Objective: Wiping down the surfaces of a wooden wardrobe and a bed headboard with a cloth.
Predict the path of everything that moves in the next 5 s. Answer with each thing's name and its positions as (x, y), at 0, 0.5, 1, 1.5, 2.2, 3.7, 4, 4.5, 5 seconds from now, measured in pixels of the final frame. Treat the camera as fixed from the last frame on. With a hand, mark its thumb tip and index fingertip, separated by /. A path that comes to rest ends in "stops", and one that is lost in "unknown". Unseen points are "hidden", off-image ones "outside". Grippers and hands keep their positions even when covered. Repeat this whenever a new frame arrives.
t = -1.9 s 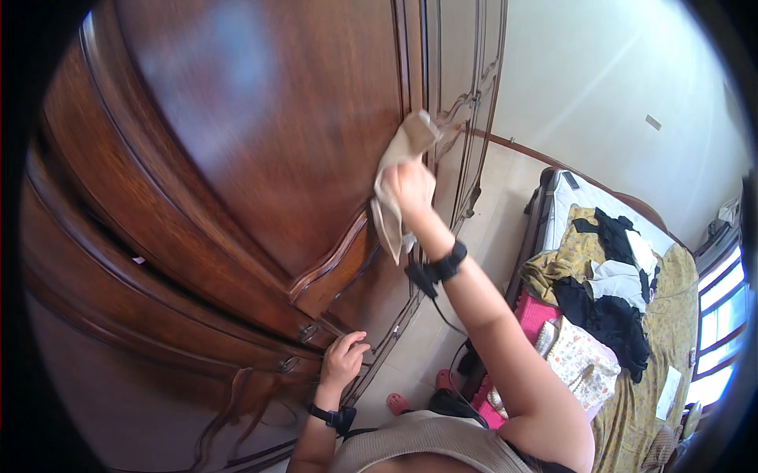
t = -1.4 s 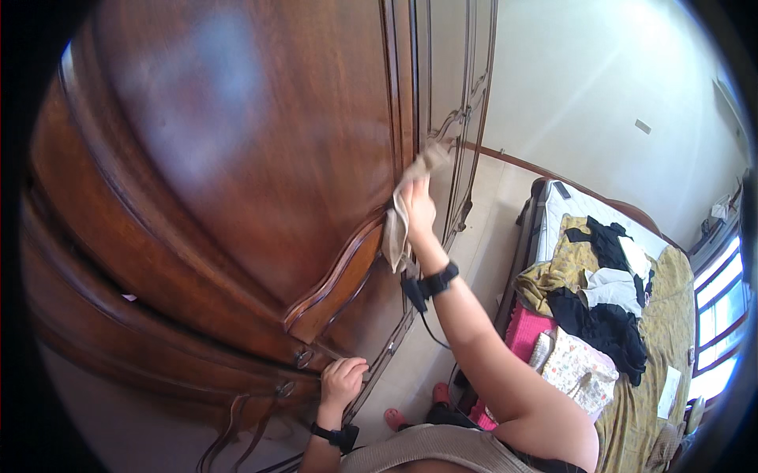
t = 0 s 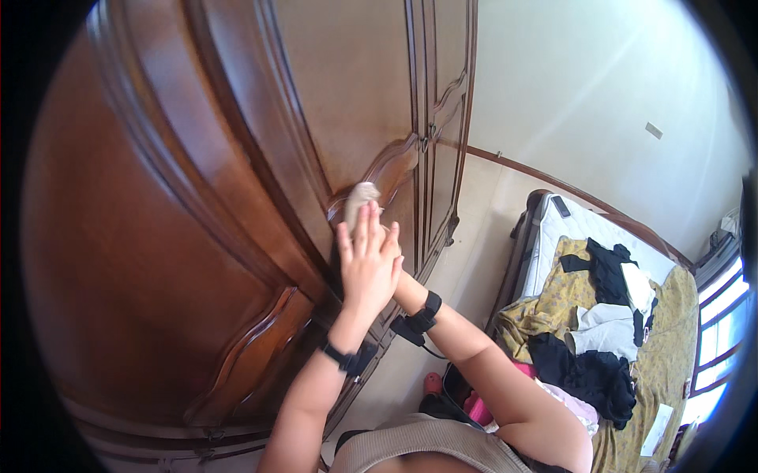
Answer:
beige cleaning cloth: (361, 207) (375, 167) (349, 221) (399, 207) (363, 243) (402, 72) (387, 95) (325, 291) (208, 418)
left hand: (400, 258)/(398, 226) (418, 182)/(406, 147) (383, 249)/(367, 214) (331, 297)/(337, 271) (308, 311)/(302, 284) (324, 294)/(329, 271) (332, 295)/(335, 273) (362, 332)/(337, 314) (210, 398)/(161, 430)
right hand: (353, 237)/(363, 210) (373, 185)/(381, 162) (335, 256)/(330, 231) (393, 192)/(405, 170) (342, 254)/(354, 238) (394, 44)/(397, 43) (374, 93)/(374, 69) (333, 322)/(310, 302) (269, 408)/(247, 411)

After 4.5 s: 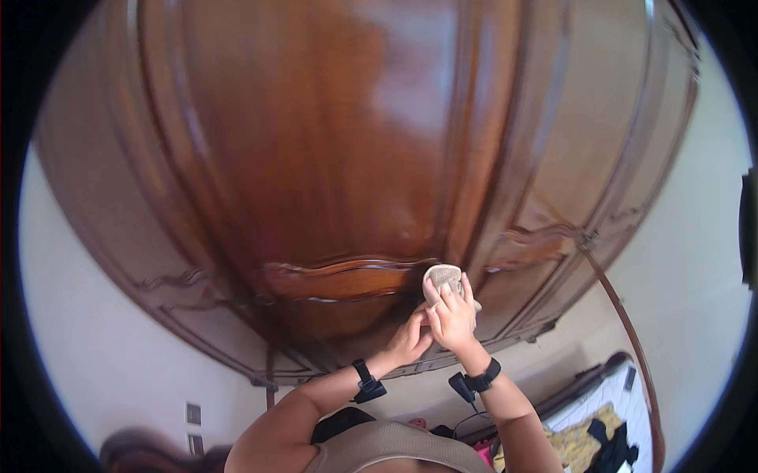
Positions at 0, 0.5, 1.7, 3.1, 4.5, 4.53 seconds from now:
beige cleaning cloth: (443, 285) (271, 285) (205, 286) (139, 304) hidden hidden
left hand: (434, 337)/(430, 309) (286, 275)/(225, 255) (213, 276)/(199, 259) (134, 285)/(129, 285) unknown
right hand: (427, 310)/(426, 283) (325, 321)/(307, 308) (313, 330)/(309, 326) (217, 341)/(205, 333) (175, 446)/(171, 450) (173, 447)/(168, 451)

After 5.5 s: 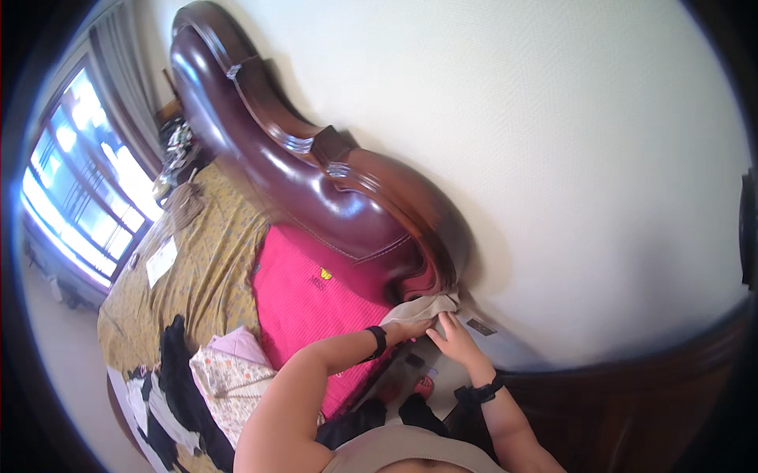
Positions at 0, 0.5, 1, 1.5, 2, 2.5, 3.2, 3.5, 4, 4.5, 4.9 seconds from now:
beige cleaning cloth: (420, 311) (420, 223) (337, 163) (274, 124) (300, 143) (341, 248) (288, 188) (359, 265) (328, 237) (317, 251) (345, 282)
left hand: (433, 317)/(446, 301) (455, 255)/(463, 218) (356, 167)/(341, 129) (283, 102)/(278, 73) (293, 147)/(273, 134) (341, 224)/(328, 201) (298, 162)/(281, 148) (361, 240)/(350, 221) (327, 216)/(309, 203) (306, 232)/(297, 223) (344, 262)/(325, 245)
right hand: (428, 331)/(437, 308) (428, 280)/(430, 246) (353, 211)/(360, 164) (302, 187)/(297, 145) (347, 178)/(344, 128) (382, 203)/(355, 165) (398, 198)/(383, 160) (398, 246)/(385, 222) (374, 278)/(358, 250) (378, 268)/(361, 251) (386, 268)/(368, 251)

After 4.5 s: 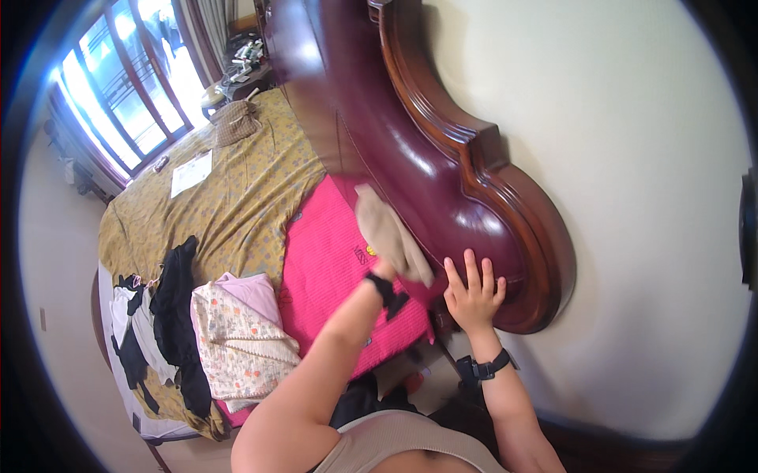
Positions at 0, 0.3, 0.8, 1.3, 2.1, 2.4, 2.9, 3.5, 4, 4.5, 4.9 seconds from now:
beige cleaning cloth: (388, 234) (411, 280) (346, 50) (352, 28) (422, 273) (419, 266) (441, 295) (388, 253) (411, 305) (431, 367) (458, 339)
left hand: (384, 209)/(376, 195) (417, 259)/(403, 233) (365, 29)/(346, 6) (375, 13)/outside (441, 270)/(443, 250) (440, 269)/(441, 247) (471, 303)/(472, 288) (396, 229)/(391, 218) (433, 299)/(431, 292) (444, 376)/(443, 366) (430, 338)/(444, 329)
right hand: (456, 281)/(448, 259) (461, 282)/(453, 261) (462, 290)/(457, 269) (463, 292)/(457, 271) (454, 288)/(456, 278) (454, 285)/(455, 273) (475, 308)/(455, 289) (468, 316)/(455, 304) (457, 317)/(446, 305) (457, 355)/(446, 354) (490, 339)/(501, 320)

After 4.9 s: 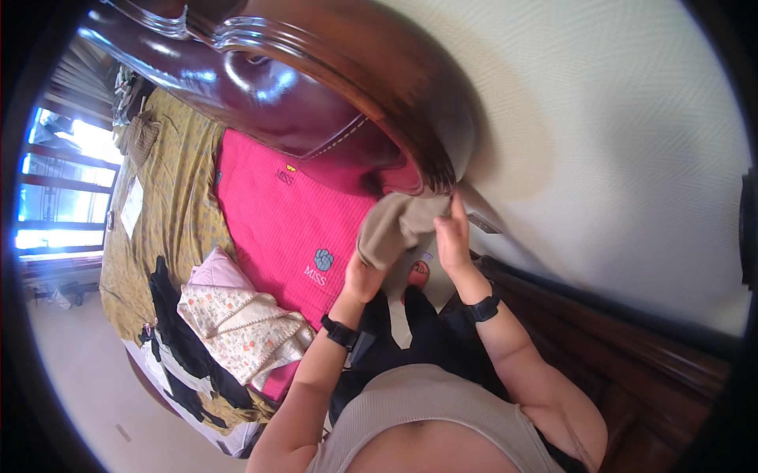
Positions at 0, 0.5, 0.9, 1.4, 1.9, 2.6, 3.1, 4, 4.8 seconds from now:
beige cleaning cloth: (400, 225) (379, 212) (412, 214) (422, 199) (653, 202) hidden (601, 267) outside (443, 237)
left hand: (364, 237)/(384, 218) (401, 219)/(394, 196) (407, 213)/(409, 211) (406, 217)/(409, 215) (537, 207)/(567, 166) (503, 183)/(540, 152) (507, 186)/(546, 159) (430, 107)/(375, 44) (402, 233)/(396, 205)
right hand: (438, 212)/(449, 182) (385, 213)/(391, 191) (422, 208)/(426, 198) (416, 216)/(418, 207) (574, 167)/(636, 165) unknown

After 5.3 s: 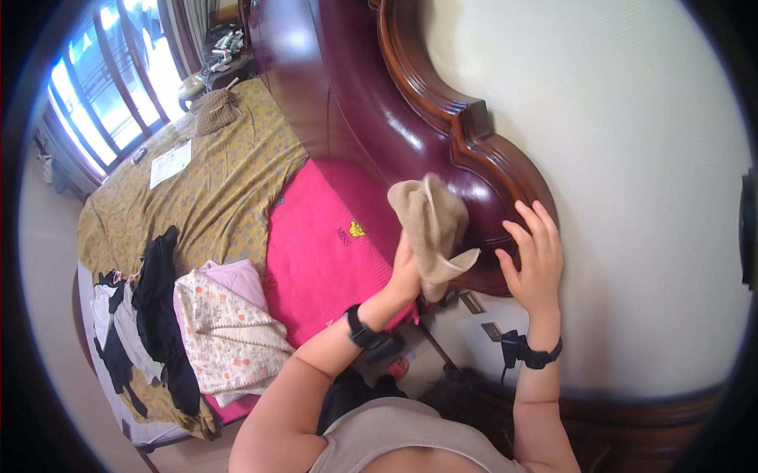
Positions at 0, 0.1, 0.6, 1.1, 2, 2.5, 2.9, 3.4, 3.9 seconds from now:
beige cleaning cloth: (431, 227) (446, 214) (389, 124) (390, 159) (355, 140) (409, 53) (375, 5) (410, 88) (440, 218)
left hand: (436, 243)/(431, 212) (461, 239)/(459, 209) (404, 119)/(396, 92) (398, 155)/(389, 145) (377, 123)/(360, 109) (435, 49)/(419, 14) outside (413, 72)/(385, 50) (471, 232)/(458, 191)
right hand: (502, 250)/(513, 225) (501, 235)/(500, 223) (503, 241)/(501, 233) (506, 239)/(507, 239) (493, 253)/(495, 250) (495, 250)/(496, 252) (491, 261)/(495, 260) (491, 256)/(499, 252) (504, 249)/(518, 223)

